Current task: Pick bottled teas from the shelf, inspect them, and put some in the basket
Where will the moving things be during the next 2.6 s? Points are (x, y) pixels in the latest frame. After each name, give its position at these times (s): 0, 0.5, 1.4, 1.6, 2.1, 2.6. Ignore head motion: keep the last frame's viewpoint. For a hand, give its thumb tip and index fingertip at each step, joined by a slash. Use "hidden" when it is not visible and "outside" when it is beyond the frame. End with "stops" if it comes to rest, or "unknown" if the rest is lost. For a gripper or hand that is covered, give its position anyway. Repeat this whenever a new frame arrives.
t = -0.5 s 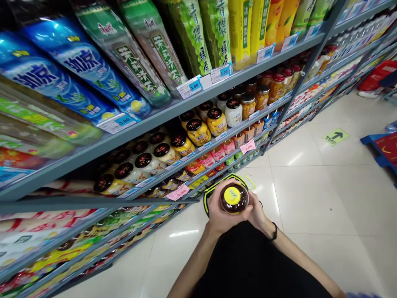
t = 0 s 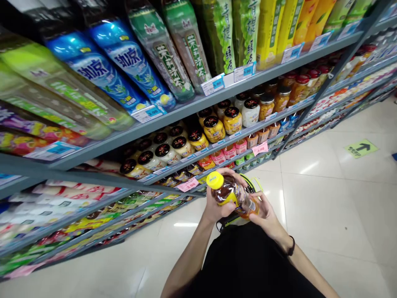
left hand: (237, 206)/(235, 175) (245, 212)/(242, 185) (221, 166)/(226, 172) (226, 171)/(232, 176) (216, 173)/(225, 173) (214, 172)/(226, 171)
right hand: (249, 216)/(251, 198) (234, 214)/(243, 195) (249, 212)/(251, 192) (251, 209)/(245, 198) (251, 209)/(249, 195) (251, 215)/(245, 197)

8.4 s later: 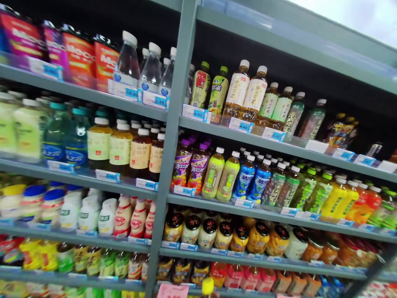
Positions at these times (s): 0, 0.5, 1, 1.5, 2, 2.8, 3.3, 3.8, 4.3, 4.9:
yellow-capped iced tea bottle: hidden (194, 286) (196, 283) (200, 289) outside outside outside outside outside outside

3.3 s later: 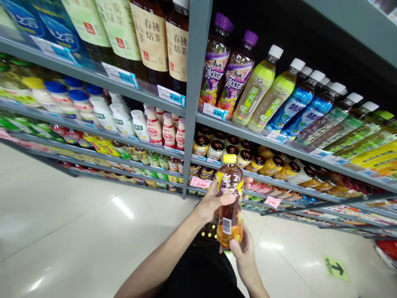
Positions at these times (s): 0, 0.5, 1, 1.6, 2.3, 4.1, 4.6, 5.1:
left hand: (237, 200)/(243, 180) (235, 210)/(239, 181) (241, 206)/(239, 169) (234, 177)/(232, 174) (219, 172)/(226, 180) unknown
right hand: (230, 239)/(227, 223) (229, 227)/(246, 212) (228, 225)/(238, 208) (251, 231)/(223, 231) (242, 217)/(232, 219) unknown

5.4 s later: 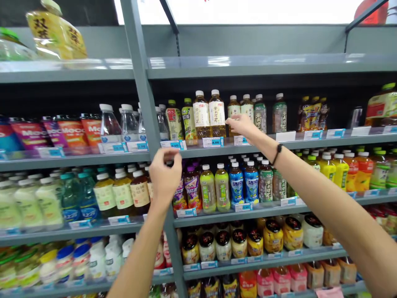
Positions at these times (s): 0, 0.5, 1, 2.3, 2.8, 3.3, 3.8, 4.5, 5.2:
white-capped tea bottle with pale green label: (247, 113) (247, 113) (246, 116) (300, 117) (281, 239) (270, 257) (282, 280) (297, 278) outside
left hand: (178, 155)/(178, 152) (205, 121)/(191, 108) (220, 118)/(222, 118) unknown
right hand: (226, 121)/(228, 118) (237, 102)/(237, 108) (245, 94)/(244, 98) (334, 72)/(326, 70) (283, 204)/(277, 198) (280, 251)/(279, 219) (292, 276)/(290, 231) (315, 256)/(298, 230) (353, 254)/(326, 264)

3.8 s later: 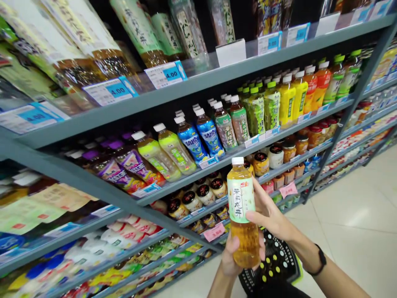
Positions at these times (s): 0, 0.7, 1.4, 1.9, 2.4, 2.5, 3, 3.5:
white-capped tea bottle with pale green label: (243, 213) (255, 205) (285, 203) (288, 205) (277, 202) (275, 204) (259, 209) (256, 232)
left hand: (234, 238)/(262, 243) (260, 229)/(265, 222) (284, 218)/(269, 204) (292, 225)/(276, 204) (294, 225)/(274, 193) (292, 224)/(273, 195) (248, 210)/(251, 214) (232, 228)/(243, 229)
right hand: (246, 213)/(248, 172) (267, 188)/(256, 168) (300, 169)/(278, 185) (296, 167)/(285, 188) (271, 172)/(267, 170) (269, 176)/(267, 175) (273, 184)/(278, 191) (273, 221)/(278, 224)

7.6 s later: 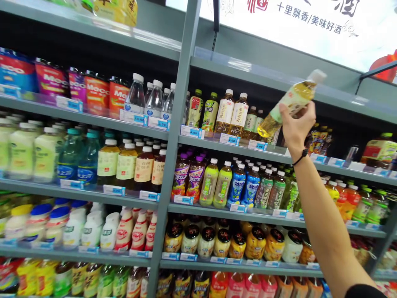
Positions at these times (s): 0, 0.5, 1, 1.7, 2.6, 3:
white-capped tea bottle with pale green label: (290, 105) (233, 294) outside outside outside outside
right hand: (280, 106)/(293, 98) (228, 284)/(238, 266) outside outside outside outside

